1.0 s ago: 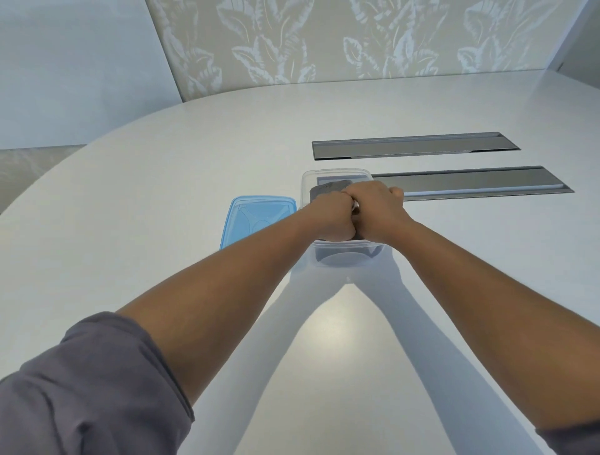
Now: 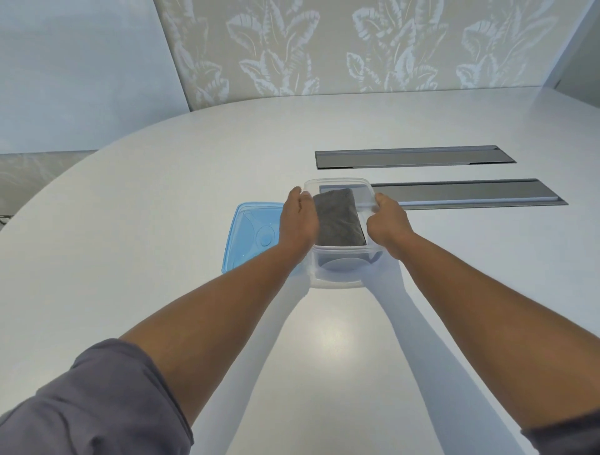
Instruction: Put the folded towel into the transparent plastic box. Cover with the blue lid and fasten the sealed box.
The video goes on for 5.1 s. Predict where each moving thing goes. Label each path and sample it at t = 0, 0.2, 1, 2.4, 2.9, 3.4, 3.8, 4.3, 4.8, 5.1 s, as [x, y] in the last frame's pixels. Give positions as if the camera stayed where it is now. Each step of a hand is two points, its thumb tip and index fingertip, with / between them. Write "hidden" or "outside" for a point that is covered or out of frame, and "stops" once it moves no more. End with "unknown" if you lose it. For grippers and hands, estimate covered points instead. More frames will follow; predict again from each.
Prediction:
blue plastic lid: [261, 236] [259, 237] [259, 230] [325, 188] [338, 204] [339, 212] [339, 213] [339, 213] stops
left hand: [304, 195]/[315, 192] [291, 219]/[294, 212] [292, 224]/[273, 223] [292, 169]/[301, 168] [304, 193]/[312, 194] [306, 203]/[309, 187] [307, 192]/[302, 190] [308, 188]/[306, 193] [306, 183]/[309, 193] [306, 180]/[314, 196]
right hand: [377, 223]/[366, 205] [375, 222]/[372, 199] [376, 223]/[375, 202] [342, 179]/[355, 184] [355, 190]/[361, 191] [353, 198]/[364, 190] [358, 203]/[365, 206] [348, 193]/[357, 196] [358, 179]/[360, 191] [359, 184]/[350, 197]

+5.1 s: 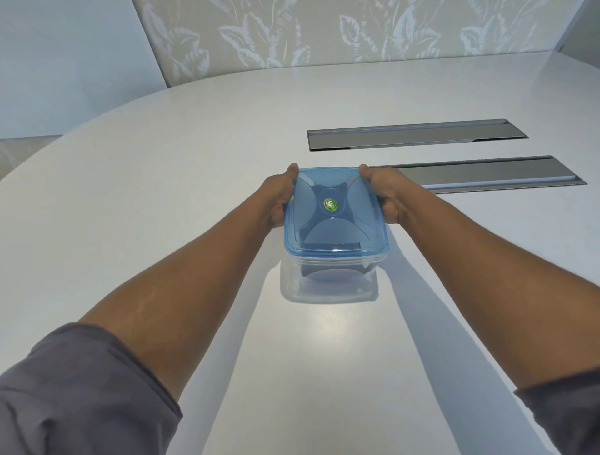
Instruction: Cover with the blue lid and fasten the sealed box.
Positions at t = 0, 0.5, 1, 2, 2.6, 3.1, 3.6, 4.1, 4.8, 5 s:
left hand: [297, 166]/[308, 184] [293, 169]/[304, 184] [297, 177]/[307, 187] [300, 166]/[296, 170] [310, 200]/[310, 213] [315, 200]/[317, 199] [330, 203]/[324, 182] [329, 198]/[320, 186] [323, 196]/[322, 188] [312, 187]/[316, 189]
right hand: [358, 169]/[349, 184] [359, 174]/[353, 180] [361, 180]/[353, 182] [353, 186]/[363, 168] [350, 186]/[357, 171] [355, 209]/[357, 195] [346, 196]/[353, 191] [338, 186]/[345, 170] [356, 190]/[358, 192] [355, 205]/[356, 205]

